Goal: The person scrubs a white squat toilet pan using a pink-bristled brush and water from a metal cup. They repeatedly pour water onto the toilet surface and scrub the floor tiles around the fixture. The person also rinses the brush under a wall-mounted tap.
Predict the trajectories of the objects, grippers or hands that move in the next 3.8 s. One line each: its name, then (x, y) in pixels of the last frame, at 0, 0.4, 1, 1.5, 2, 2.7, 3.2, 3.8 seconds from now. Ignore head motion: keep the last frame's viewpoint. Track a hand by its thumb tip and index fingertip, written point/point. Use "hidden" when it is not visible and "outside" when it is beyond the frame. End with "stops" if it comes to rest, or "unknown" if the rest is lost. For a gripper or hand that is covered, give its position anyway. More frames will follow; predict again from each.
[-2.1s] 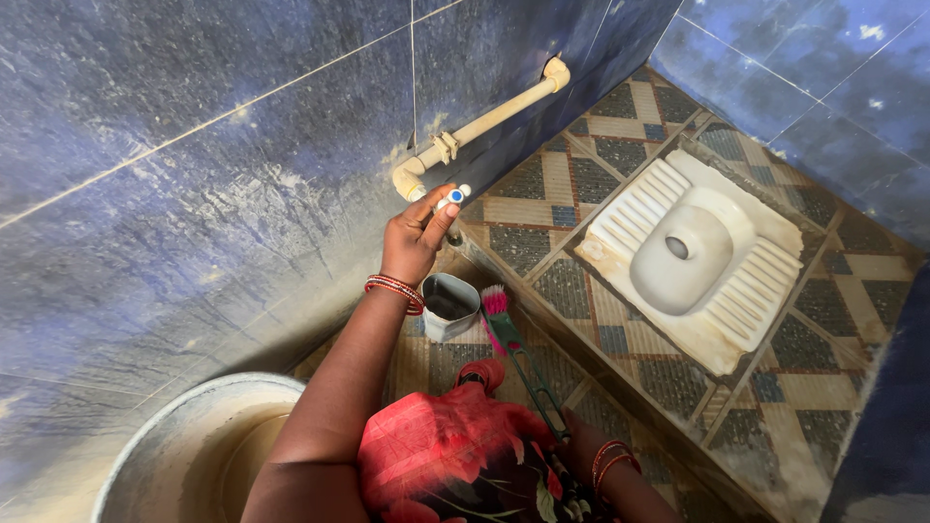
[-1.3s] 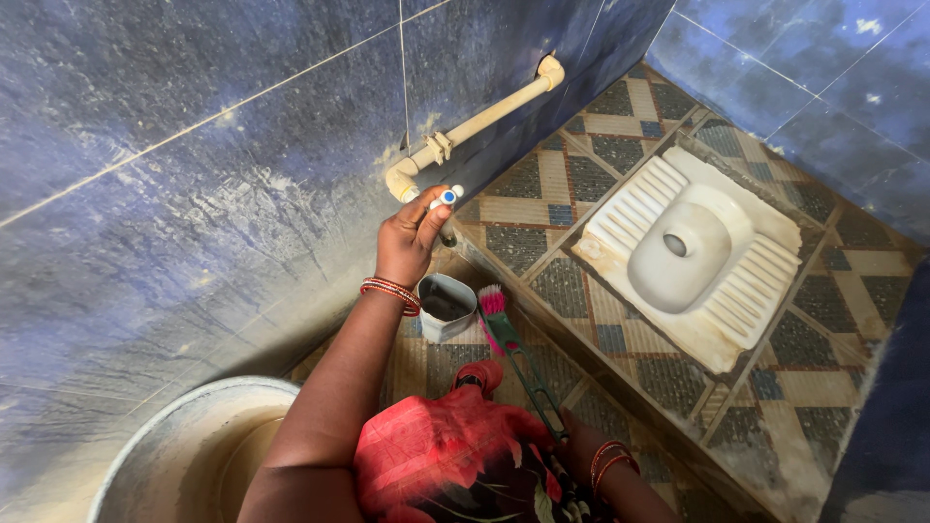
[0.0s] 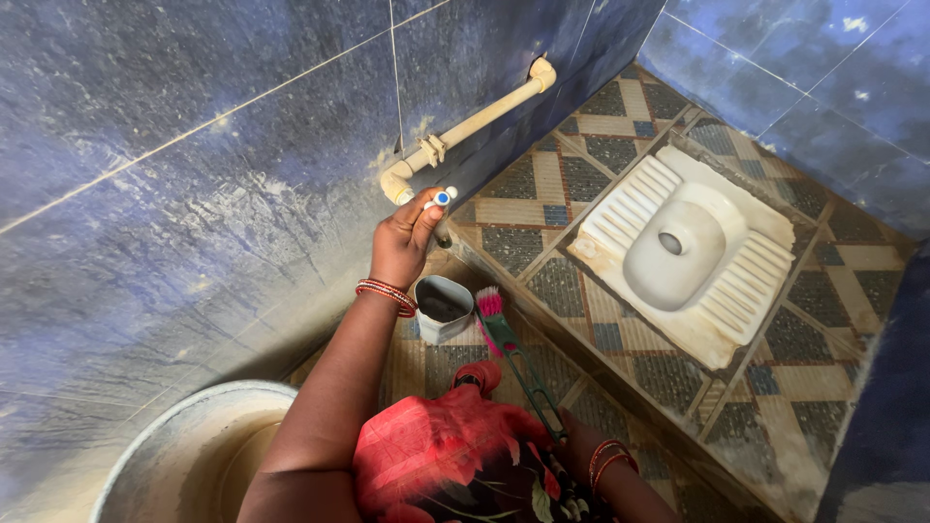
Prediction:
grey water mug: (443, 309) (443, 309) (443, 309) (443, 309) (443, 309) (450, 308) (458, 318) (584, 289)
green toilet brush with pink bristles: (514, 356) (515, 354) (515, 356) (517, 356) (518, 357) (521, 359) (531, 360) (679, 393)
left hand: (441, 210)/(442, 192) (431, 214)/(424, 199) (443, 216)/(433, 189) (456, 208)/(454, 192) (440, 213)/(426, 197) (434, 337)/(438, 321) (465, 328)/(473, 314) (622, 328)/(634, 328)
right hand: (557, 449)/(562, 412) (557, 447)/(564, 411) (555, 445)/(562, 410) (554, 449)/(563, 412) (555, 450)/(563, 413) (557, 453)/(568, 415) (550, 442)/(580, 415) (735, 489)/(735, 448)

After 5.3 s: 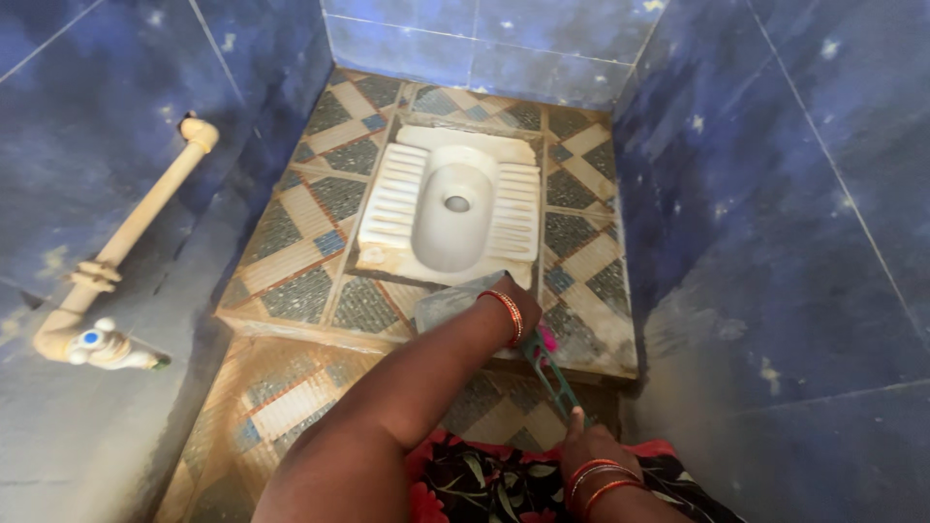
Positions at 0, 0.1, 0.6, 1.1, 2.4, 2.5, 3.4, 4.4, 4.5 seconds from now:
grey water mug: (458, 304) (470, 307) (513, 299) (499, 299) (507, 300) (497, 303) (467, 308) stops
green toilet brush with pink bristles: (543, 365) (547, 368) (573, 376) (591, 365) (604, 350) (601, 348) (614, 342) (587, 346) (615, 346)
left hand: (514, 335)/(517, 324) (528, 346)/(527, 328) (573, 333)/(570, 326) (562, 338)/(560, 328) (528, 338)/(534, 332) (523, 341)/(525, 335) (503, 340)/(503, 337) stops
right hand: (580, 417)/(595, 450) (571, 433)/(595, 433) (582, 447)/(597, 402) (597, 461)/(621, 408) (636, 426)/(641, 413) (639, 426)/(646, 418) (643, 408)/(649, 404) (630, 431)/(635, 412) (642, 427)/(653, 407)

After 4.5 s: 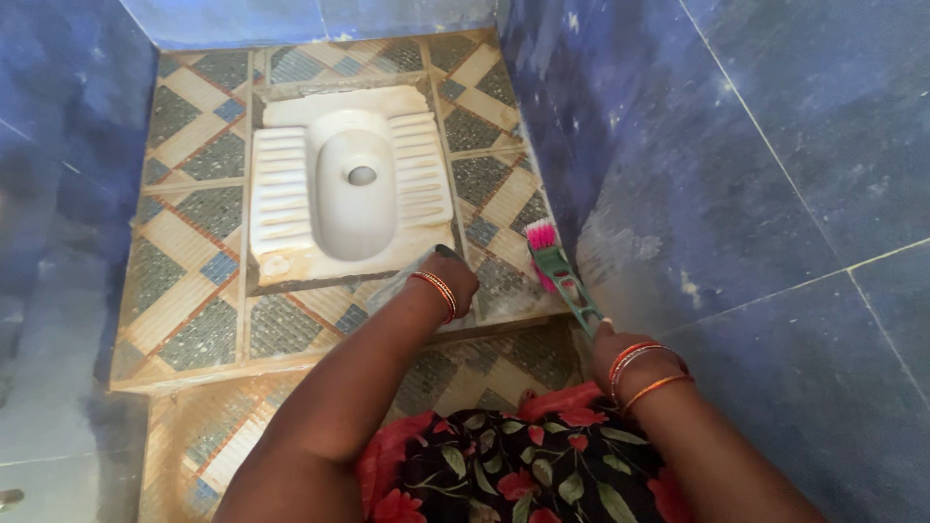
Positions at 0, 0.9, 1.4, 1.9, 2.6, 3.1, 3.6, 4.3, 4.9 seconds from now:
green toilet brush with pink bristles: (564, 279) (529, 301) (531, 303) (513, 311) (568, 281) (551, 282) (539, 287) (542, 290) (524, 295)
right hand: (604, 352)/(612, 328) (588, 383)/(586, 349) (589, 379)/(589, 355) (576, 393)/(571, 355) (604, 352)/(607, 325) (599, 355)/(604, 328) (596, 362)/(597, 329) (591, 366)/(591, 335) (576, 365)/(576, 339)

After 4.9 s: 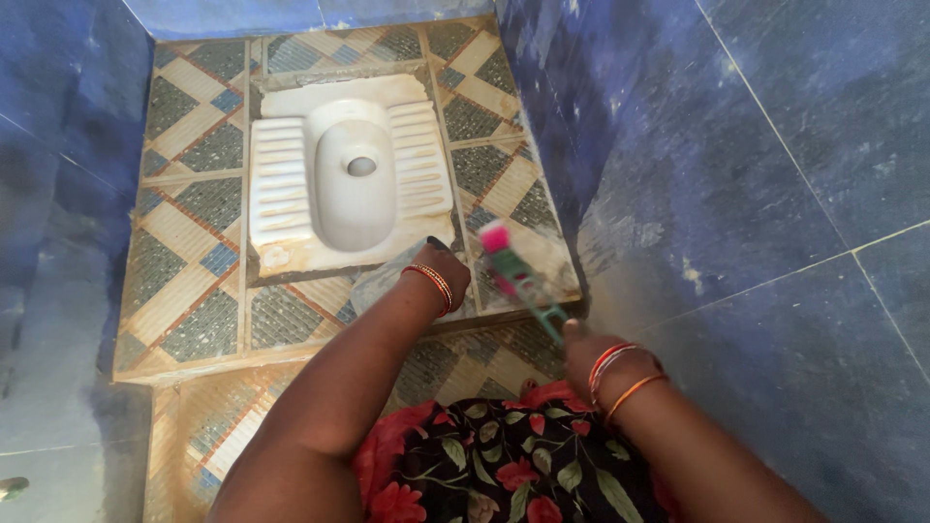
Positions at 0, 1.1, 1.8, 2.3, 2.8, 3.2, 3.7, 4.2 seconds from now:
green toilet brush with pink bristles: (525, 283) (512, 289) (542, 294) (554, 292) (570, 289) (562, 290) (566, 288) (581, 284)
right hand: (578, 352)/(578, 327) (577, 363)/(571, 333) (603, 358)/(605, 340) (609, 364)/(610, 333) (631, 356)/(630, 339) (620, 356)/(618, 338) (626, 349)/(626, 336) (633, 343)/(636, 334)

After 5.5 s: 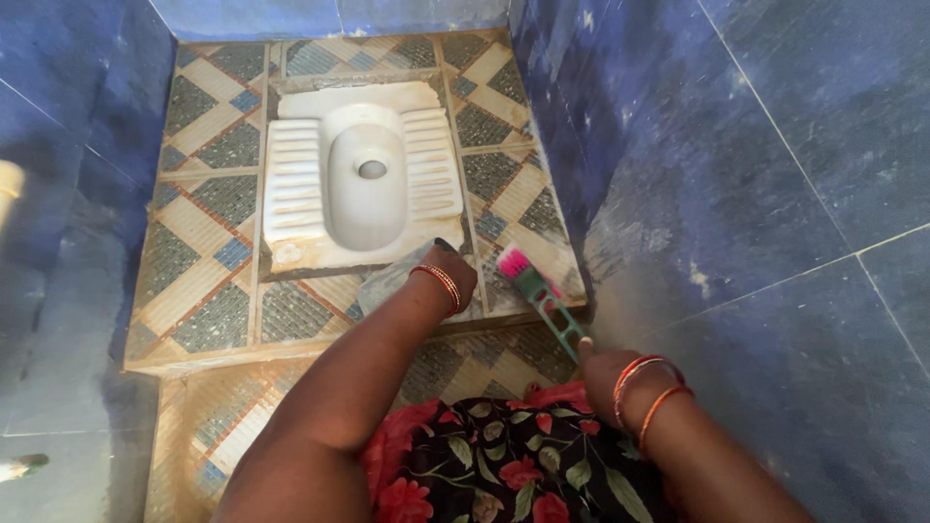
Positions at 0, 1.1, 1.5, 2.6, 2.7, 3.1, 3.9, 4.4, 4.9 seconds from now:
green toilet brush with pink bristles: (545, 302) (526, 318) (523, 313) (587, 301) (569, 309) (601, 308) (542, 334) (549, 304) (567, 282)
right hand: (609, 380)/(596, 348) (585, 413)/(567, 367) (566, 415)/(558, 370) (617, 365)/(604, 341) (614, 386)/(590, 351) (629, 366)/(623, 354) (598, 420)/(581, 391) (586, 367)/(573, 349) (594, 333)/(606, 337)

